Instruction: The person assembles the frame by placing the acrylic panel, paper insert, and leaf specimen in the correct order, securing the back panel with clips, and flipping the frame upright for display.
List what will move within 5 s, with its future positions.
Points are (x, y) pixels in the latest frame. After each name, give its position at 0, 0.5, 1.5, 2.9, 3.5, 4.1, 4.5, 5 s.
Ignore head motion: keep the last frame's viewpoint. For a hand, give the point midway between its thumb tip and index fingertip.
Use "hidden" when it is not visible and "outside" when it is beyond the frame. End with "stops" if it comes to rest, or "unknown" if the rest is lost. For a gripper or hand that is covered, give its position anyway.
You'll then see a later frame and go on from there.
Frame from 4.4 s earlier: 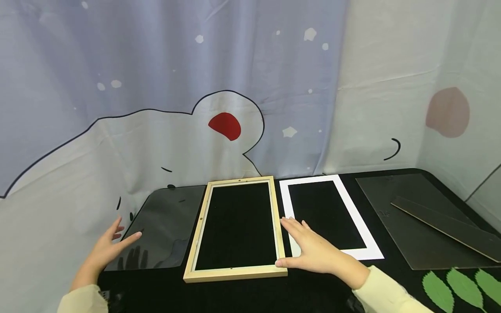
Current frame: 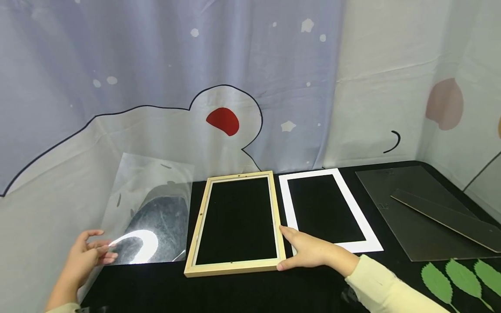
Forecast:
clear acrylic sheet: (148, 210) (143, 199) (198, 221) (235, 217) stops
left hand: (108, 240) (106, 233) (159, 244) (194, 240) (197, 239) stops

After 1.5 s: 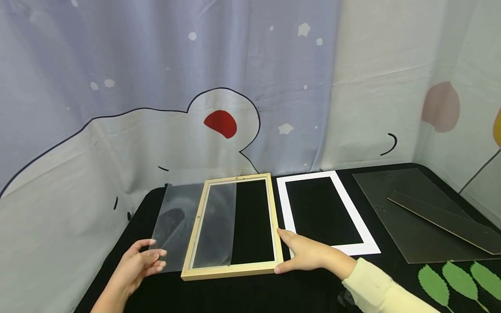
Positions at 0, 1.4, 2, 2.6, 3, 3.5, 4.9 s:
clear acrylic sheet: (196, 223) (232, 219) stops
left hand: (156, 247) (191, 243) (195, 242) stops

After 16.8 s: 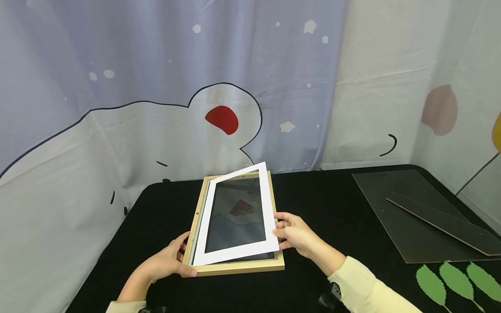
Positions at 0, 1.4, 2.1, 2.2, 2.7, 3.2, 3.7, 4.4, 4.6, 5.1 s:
right hand: (270, 222) (267, 228) (268, 229) (268, 229) (268, 231) (268, 232) (265, 238) (266, 240) (265, 239) (287, 223)

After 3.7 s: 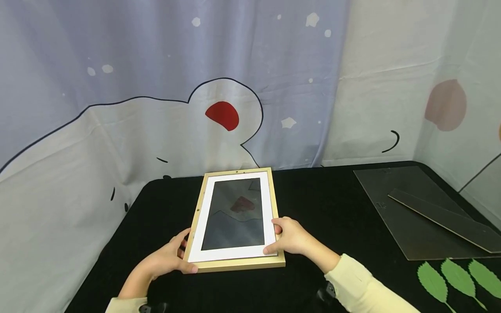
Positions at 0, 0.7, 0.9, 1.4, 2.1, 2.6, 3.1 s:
right hand: (265, 235) (266, 237) (266, 236) (288, 220) (359, 231) (414, 258) (433, 274)

